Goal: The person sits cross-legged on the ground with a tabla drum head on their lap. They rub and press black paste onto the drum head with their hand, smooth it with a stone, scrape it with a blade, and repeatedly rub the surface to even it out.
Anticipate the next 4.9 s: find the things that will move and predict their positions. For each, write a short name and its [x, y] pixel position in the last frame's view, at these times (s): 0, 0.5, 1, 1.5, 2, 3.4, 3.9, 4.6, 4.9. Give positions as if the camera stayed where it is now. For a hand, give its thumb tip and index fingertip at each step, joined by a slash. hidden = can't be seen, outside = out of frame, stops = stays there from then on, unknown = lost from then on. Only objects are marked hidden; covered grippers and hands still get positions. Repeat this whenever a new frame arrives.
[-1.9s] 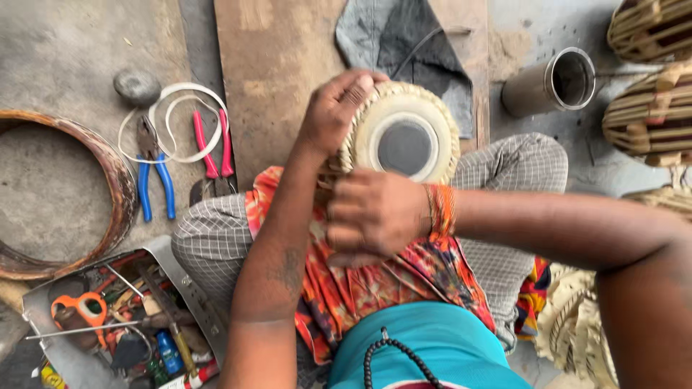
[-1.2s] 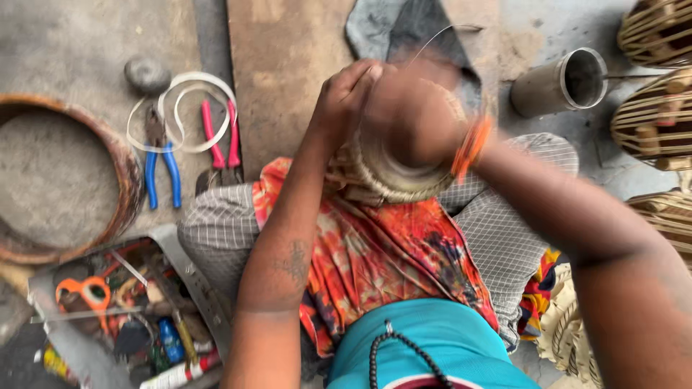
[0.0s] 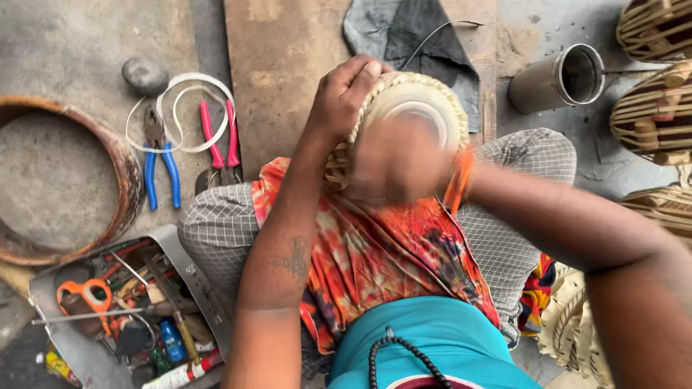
left hand: [371, 66]/[382, 72] [370, 64]/[377, 64] [366, 65]/[362, 55] [370, 62]/[365, 58] [366, 60]/[362, 64] [381, 76]/[385, 69] [382, 79]/[384, 73] [384, 89]/[390, 82] [380, 85]/[387, 82]
right hand: [370, 155]/[372, 142] [373, 158]/[374, 146] [388, 134]/[388, 115] [385, 168]/[379, 158] [368, 126]/[385, 112] [392, 182]/[402, 161] [382, 156]/[392, 133] [381, 213]/[380, 189] [373, 207]/[370, 182]

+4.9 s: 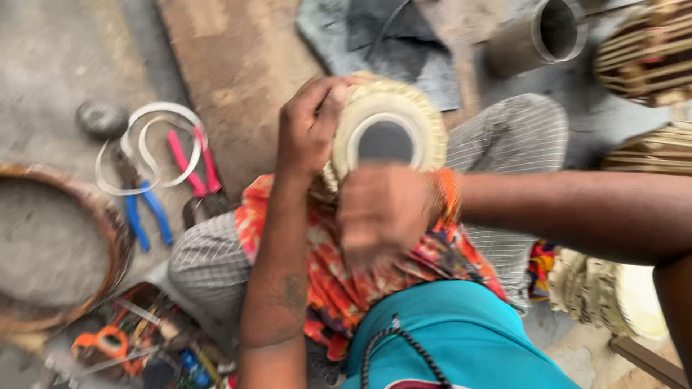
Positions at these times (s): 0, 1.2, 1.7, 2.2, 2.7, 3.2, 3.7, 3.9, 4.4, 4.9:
small tabla drum with cream head and black centre: [383, 140] [366, 111] [358, 120] [368, 131] [375, 135] [372, 140] [370, 125] [367, 129] [372, 144] [370, 140]
left hand: [340, 90]/[348, 83] [329, 52]/[332, 44] [311, 51]/[298, 49] [342, 64]/[344, 59] [345, 75]/[349, 71] [339, 73]/[343, 72] [319, 65]/[313, 72] [334, 67]/[321, 54] [347, 73]/[357, 65] [350, 73]/[358, 65]
right hand: [356, 217]/[348, 194] [335, 172]/[348, 150] [344, 144]/[352, 120] [344, 171]/[358, 140] [360, 227]/[358, 195] [332, 193]/[343, 161] [344, 189]/[354, 166] [352, 202]/[360, 181] [372, 158]/[359, 138] [372, 169]/[393, 144]

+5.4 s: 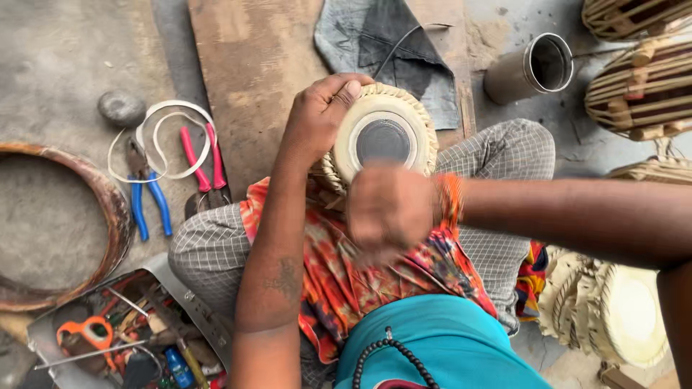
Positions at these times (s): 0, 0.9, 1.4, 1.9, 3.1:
left hand: [355, 85]/[365, 82] [340, 70]/[349, 73] [358, 86]/[367, 75] [356, 87]/[365, 84] [360, 83]/[357, 76]
right hand: [362, 230]/[369, 202] [340, 199]/[360, 174] [355, 159]/[379, 135] [361, 194]/[379, 169] [355, 169]/[373, 155]

